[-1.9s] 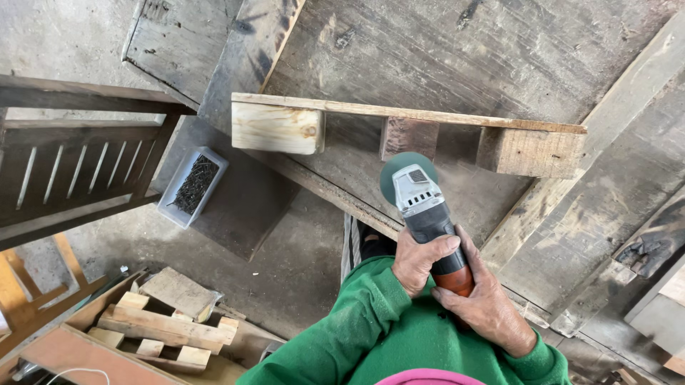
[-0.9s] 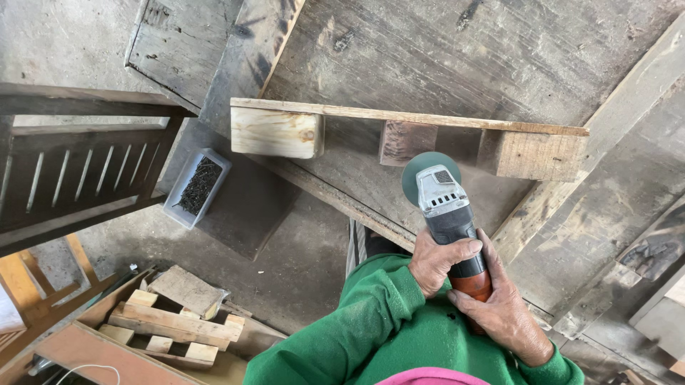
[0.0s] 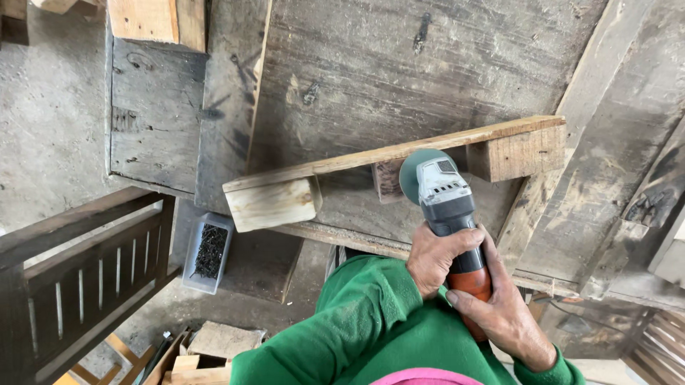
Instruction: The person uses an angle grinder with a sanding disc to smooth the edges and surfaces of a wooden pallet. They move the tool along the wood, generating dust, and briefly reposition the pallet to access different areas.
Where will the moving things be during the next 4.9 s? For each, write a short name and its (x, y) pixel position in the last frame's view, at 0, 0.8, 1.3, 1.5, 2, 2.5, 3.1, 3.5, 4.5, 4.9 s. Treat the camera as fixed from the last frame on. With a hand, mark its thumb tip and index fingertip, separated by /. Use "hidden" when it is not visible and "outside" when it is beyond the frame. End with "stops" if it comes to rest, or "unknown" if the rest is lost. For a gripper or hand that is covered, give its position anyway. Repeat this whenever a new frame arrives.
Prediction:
angle grinder with sanding disc: (452, 219) (446, 242) (446, 251) (448, 257) (444, 226) (440, 241) (443, 253) (446, 259) (444, 248) (447, 254)
left hand: (480, 237)/(476, 230) (472, 260)/(468, 251) (472, 269)/(469, 261) (473, 277)/(469, 267) (471, 241)/(467, 234) (466, 257)/(460, 248) (469, 272)/(465, 264) (473, 278)/(468, 266) (471, 264)/(468, 255) (474, 272)/(470, 264)
right hand: (451, 296)/(481, 234) (446, 315)/(477, 248) (445, 325)/(476, 257) (444, 331)/(477, 264) (446, 305)/(475, 241) (445, 316)/(468, 247) (449, 328)/(471, 257) (455, 336)/(474, 260) (454, 323)/(471, 249) (457, 332)/(474, 254)

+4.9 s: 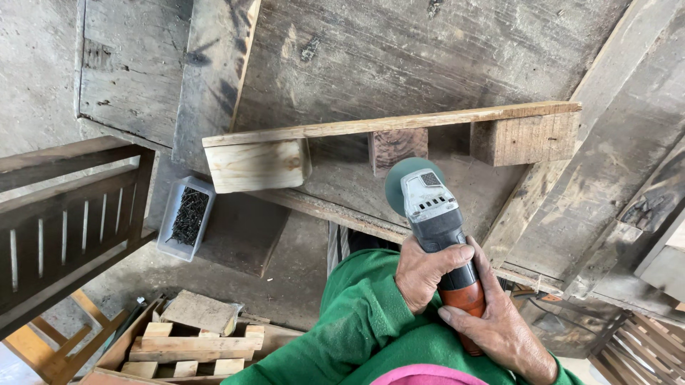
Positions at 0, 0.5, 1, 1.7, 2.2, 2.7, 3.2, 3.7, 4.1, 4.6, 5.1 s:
angle grinder with sanding disc: (440, 232) (428, 215) (437, 188) (523, 173) (532, 163) (547, 164) (545, 172) (553, 168) (537, 169) (578, 162) (538, 168)
left hand: (466, 251)/(463, 243) (456, 234)/(452, 225) (463, 203)/(461, 197) (556, 184)/(549, 180) (568, 172)/(557, 167) (584, 175)/(574, 172) (582, 184)/(571, 179) (592, 180)/(582, 179) (582, 186)/(564, 180) (614, 185)/(596, 176) (569, 185)/(555, 178)
right hand: (442, 313)/(468, 236) (437, 299)/(461, 221) (446, 269)/(469, 192) (511, 246)/(554, 187) (518, 237)/(559, 180) (531, 238)/(581, 183) (531, 242)/(576, 179) (545, 243)/(580, 177) (525, 247)/(542, 191) (569, 232)/(584, 181) (532, 245)/(546, 179)

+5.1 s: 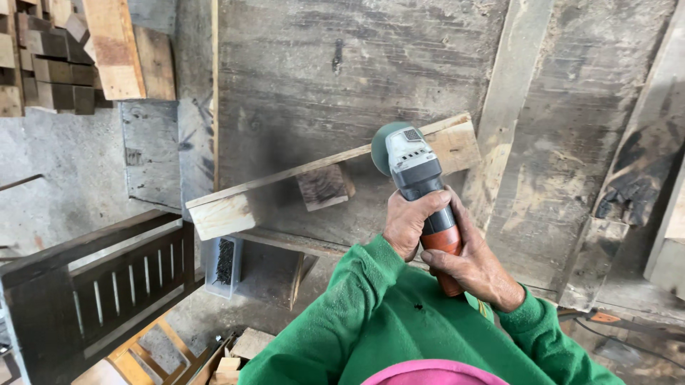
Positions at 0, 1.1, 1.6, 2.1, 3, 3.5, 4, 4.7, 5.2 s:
angle grinder with sanding disc: (422, 186) (438, 198) (448, 196) (455, 187) (459, 187) (457, 184) (452, 180) (426, 181) (424, 196)
left hand: (444, 198)/(443, 191) (459, 217)/(458, 204) (470, 212)/(470, 206) (475, 207)/(472, 201) (487, 198)/(482, 191) (483, 198)/(478, 193) (477, 197)/(472, 192) (447, 199)/(447, 195) (444, 209)/(443, 202)
right hand: (426, 257)/(446, 192) (429, 266)/(467, 207) (437, 265)/(474, 206) (444, 263)/(477, 207) (454, 256)/(481, 197) (453, 260)/(476, 202) (443, 257)/(468, 200) (427, 258)/(448, 196) (425, 267)/(450, 214)

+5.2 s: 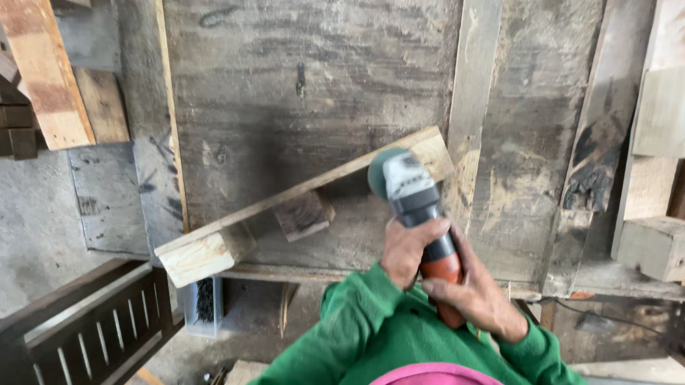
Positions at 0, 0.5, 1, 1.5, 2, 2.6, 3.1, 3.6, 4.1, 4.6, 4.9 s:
angle grinder with sanding disc: (420, 211) (432, 209) (418, 218) (422, 219) (418, 220) (408, 207) (373, 218) (393, 225) (425, 217) (408, 225) (411, 233)
left hand: (443, 224)/(440, 215) (457, 224)/(452, 217) (444, 235)/(442, 226) (443, 234)/(440, 224) (439, 234)/(438, 222) (434, 222)/(429, 211) (397, 230)/(393, 221) (417, 242)/(414, 229) (449, 236)/(445, 225) (429, 242)/(427, 229) (431, 250)/(428, 238)
right hand: (430, 284)/(446, 223) (442, 283)/(458, 224) (430, 292)/(447, 225) (431, 293)/(453, 225) (425, 293)/(448, 223) (418, 279)/(431, 212) (393, 288)/(398, 216) (410, 300)/(423, 225) (428, 289)/(448, 227) (413, 296)/(435, 229) (416, 305)/(437, 238)

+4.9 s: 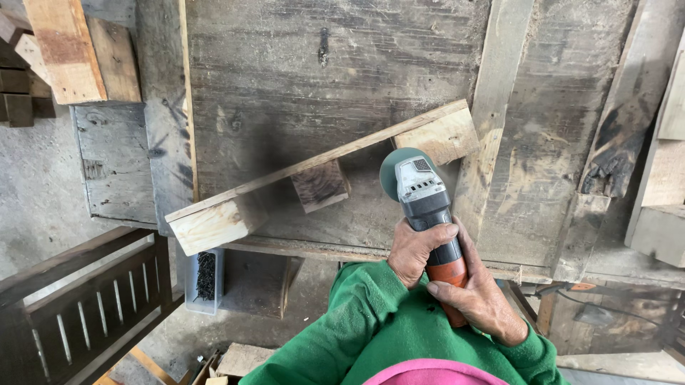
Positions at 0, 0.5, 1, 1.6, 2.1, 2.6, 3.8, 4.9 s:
angle grinder with sanding disc: (429, 214) (429, 229) (429, 237) (420, 205) (426, 215) (457, 212) (431, 234) (466, 229)
left hand: (451, 230)/(447, 219) (452, 247)/(446, 235) (450, 257)/(445, 243) (440, 217)/(442, 212) (448, 231)/(444, 221) (484, 236)/(474, 221) (452, 254)/(446, 242) (490, 253)/(483, 240)
right hand: (432, 286)/(454, 221) (430, 302)/(452, 236) (427, 311)/(452, 244) (430, 281)/(451, 209) (434, 290)/(453, 220) (445, 284)/(476, 222) (422, 303)/(447, 240) (444, 296)/(475, 239)

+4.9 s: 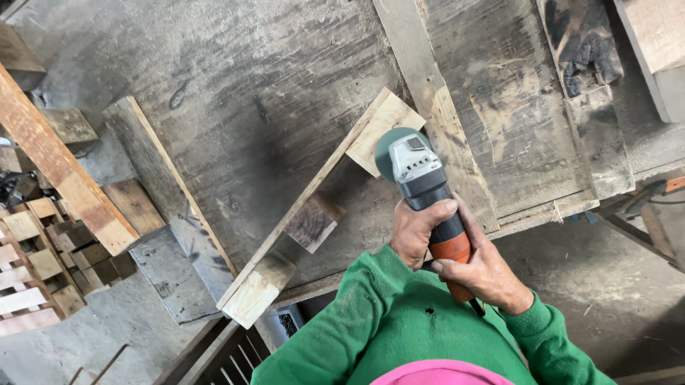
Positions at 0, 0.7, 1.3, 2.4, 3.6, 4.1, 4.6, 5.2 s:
angle grinder with sanding disc: (427, 192) (400, 222) (421, 161) (419, 171) (386, 215) (398, 147) (361, 172) (376, 178)
left hand: (451, 205)/(447, 195) (424, 228)/(419, 220) (446, 173)/(443, 166) (441, 185)/(439, 176) (409, 224)/(407, 217) (422, 158)/(421, 149) (380, 180)/(383, 174) (391, 193)/(394, 183)
right hand: (436, 264)/(452, 196) (423, 293)/(427, 218) (432, 237)/(448, 167) (428, 246)/(448, 179) (406, 286)/(412, 214) (409, 219)/(435, 152) (378, 242)/(394, 174) (387, 251)/(410, 179)

